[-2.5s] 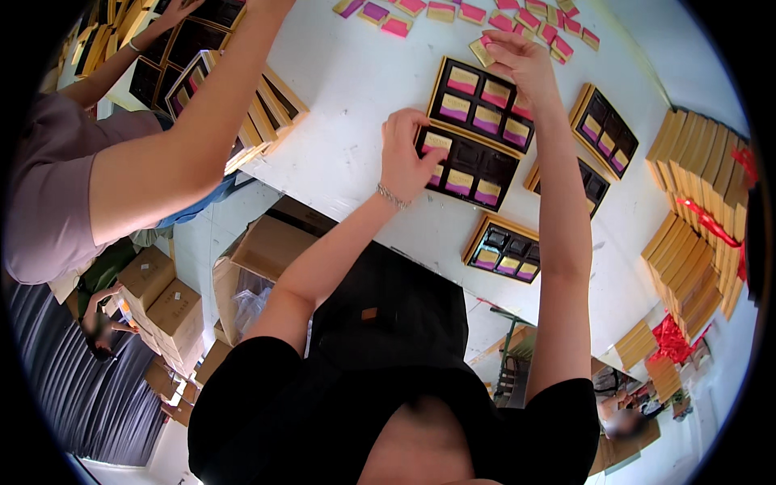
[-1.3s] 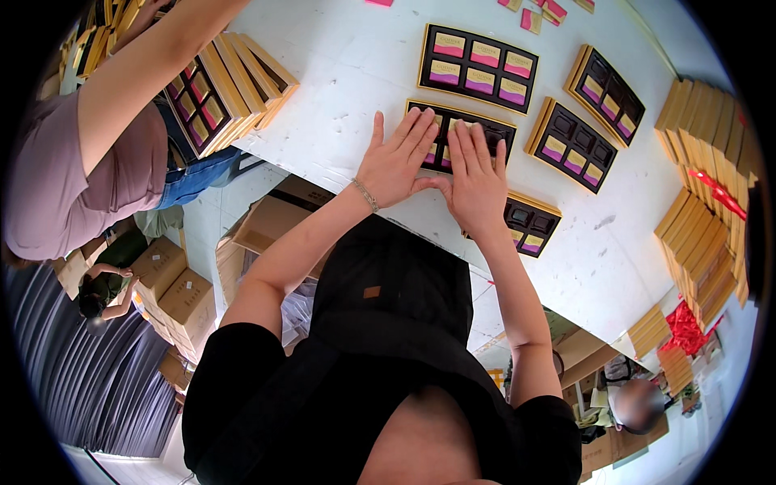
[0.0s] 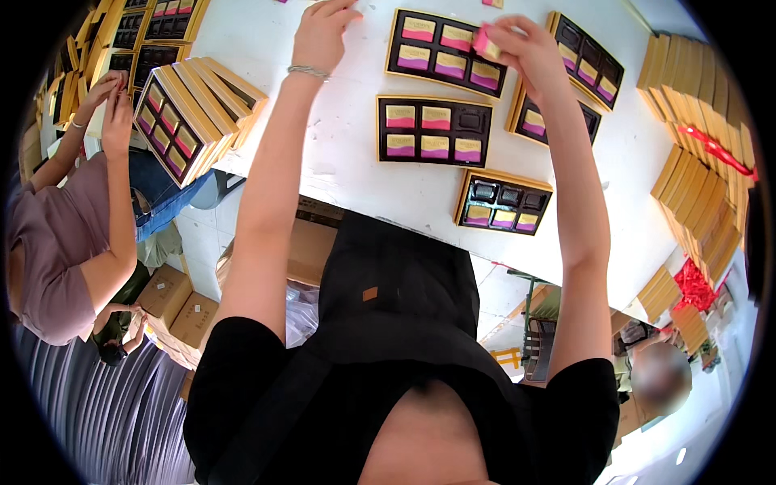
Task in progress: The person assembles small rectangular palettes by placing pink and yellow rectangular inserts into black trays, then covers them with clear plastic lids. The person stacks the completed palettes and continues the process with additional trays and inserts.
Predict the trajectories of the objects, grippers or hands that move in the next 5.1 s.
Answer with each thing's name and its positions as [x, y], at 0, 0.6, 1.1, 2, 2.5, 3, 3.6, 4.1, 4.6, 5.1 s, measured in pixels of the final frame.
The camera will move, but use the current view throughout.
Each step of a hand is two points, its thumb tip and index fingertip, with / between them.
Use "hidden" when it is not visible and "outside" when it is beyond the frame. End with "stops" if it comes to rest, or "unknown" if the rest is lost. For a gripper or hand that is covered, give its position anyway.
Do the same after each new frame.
black six-slot tray with gold rim: [434, 131] [434, 131] [436, 128] [425, 144] [435, 144] stops
black six-slot tray with gold rim: [587, 61] [587, 61] [587, 61] [579, 73] stops
pink and yellow insert: [487, 45] [546, 122] [585, 43] hidden hidden hidden [568, 52] stops
pink and yellow insert: hidden [483, 118] [478, 123] [469, 133] stops
pink and yellow insert: hidden hidden hidden [501, 0] [530, 8] [606, 78] stops
pink and yellow insert: hidden hidden hidden hidden hidden hidden hidden outside [524, 50] [539, 98]
pink and yellow insert: hidden hidden hidden hidden hidden hidden hidden outside [559, 48] [602, 171]
pink and yellow insert: hidden hidden hidden hidden hidden hidden hidden outside [587, 46] [611, 176]
left hand: [363, 24]/[367, 11] [478, 130]/[486, 120] [479, 154]/[488, 127] [463, 195]/[473, 145] outside [588, 80]/[590, 53] [584, 118]/[590, 67] outside [516, 45]/[513, 31] [529, 94]/[529, 81]
right hand: [486, 18]/[486, 13] [551, 120]/[551, 107] [581, 37]/[575, 24] [541, 48]/[560, 20] [533, 22]/[541, 8] [606, 94]/[605, 74] [590, 106]/[606, 74] outside [579, 51]/[572, 42] [604, 175]/[607, 165]

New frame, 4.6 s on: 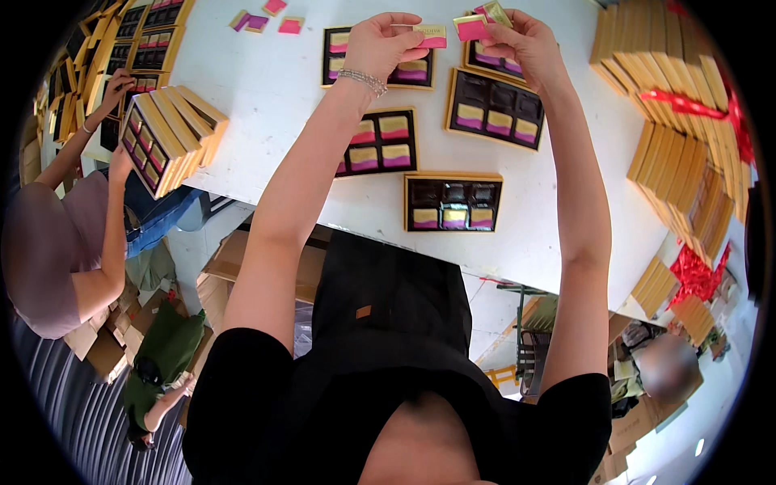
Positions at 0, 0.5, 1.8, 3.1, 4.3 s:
pink and yellow insert: [429, 36] [465, 82] [472, 90] stops
pink and yellow insert: [470, 27] [550, 142] [544, 137] hidden [501, 97]
pink and yellow insert: [495, 15] [560, 143] [562, 169] hidden [527, 107]
left hand: [422, 33]/[420, 23] [455, 81]/[453, 68] [539, 136]/[543, 122] outside [440, 230]/[432, 182]
right hand: [489, 22]/[485, 18] [554, 146]/[556, 135] [565, 167]/[568, 161] outside [434, 228]/[448, 185]

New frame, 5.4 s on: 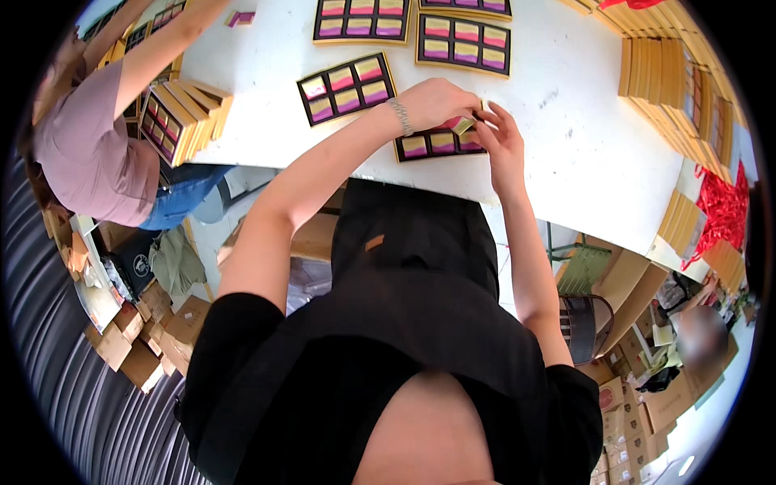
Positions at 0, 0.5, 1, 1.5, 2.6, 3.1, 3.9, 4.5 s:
black six-slot tray with gold rim: [441, 133] [440, 131] [443, 134] [459, 153] [471, 159] [468, 154] [511, 156] [511, 156]
pink and yellow insert: [461, 124] [466, 117] [466, 117] [481, 135] [508, 145] hidden hidden hidden
left hand: [468, 110]/[472, 108] [432, 143]/[428, 108] [408, 144]/[397, 119] [443, 187]/[434, 131] [449, 177]/[442, 128] [451, 178]/[440, 128] [445, 180]/[388, 141] [299, 315]/[285, 333]
right hand: [480, 125]/[486, 107] [483, 131]/[484, 112] [472, 120]/[465, 111] [480, 144]/[479, 126] [508, 141]/[512, 129] [473, 165]/[492, 131] [431, 51]/[418, 14] [287, 278]/[301, 269]

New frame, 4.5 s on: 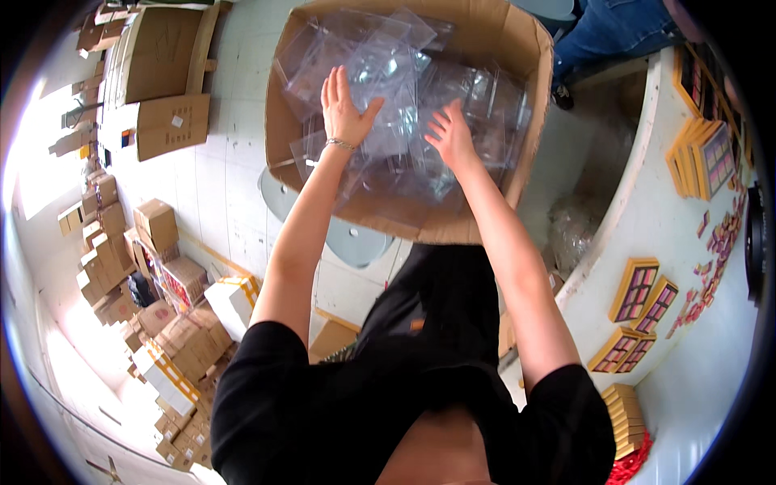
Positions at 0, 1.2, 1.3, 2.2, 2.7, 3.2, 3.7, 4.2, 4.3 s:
black six-slot tray with gold rim: [635, 290] [635, 290] [635, 290] [635, 290] [635, 290] [631, 285] [613, 284] [632, 340] [632, 340]
bunch of clear plastic lids: [394, 109] [667, 238] [703, 285] [686, 253] stops
clear plastic lid: hidden hidden hidden [667, 329] [649, 310] [636, 290] [616, 286] [632, 340] [632, 340]
clear plastic lid: hidden hidden hidden hidden hidden hidden [677, 239] [624, 338] [613, 358]
left hand: [381, 101]/[344, 69] [629, 296]/[663, 287] [664, 312]/[690, 312] [681, 321]/[695, 289] [625, 278]/[669, 268] [612, 253]/[667, 262] [666, 242]/[683, 251] [656, 304]/[660, 321] [628, 340]/[627, 354]
right hand: [455, 99]/[443, 106] [652, 298]/[657, 261] [681, 320]/[686, 290] [665, 372]/[668, 327] [615, 340]/[643, 337] [609, 282]/[651, 279] [599, 272]/[626, 274] [601, 362]/[625, 373] [580, 393]/[615, 407]

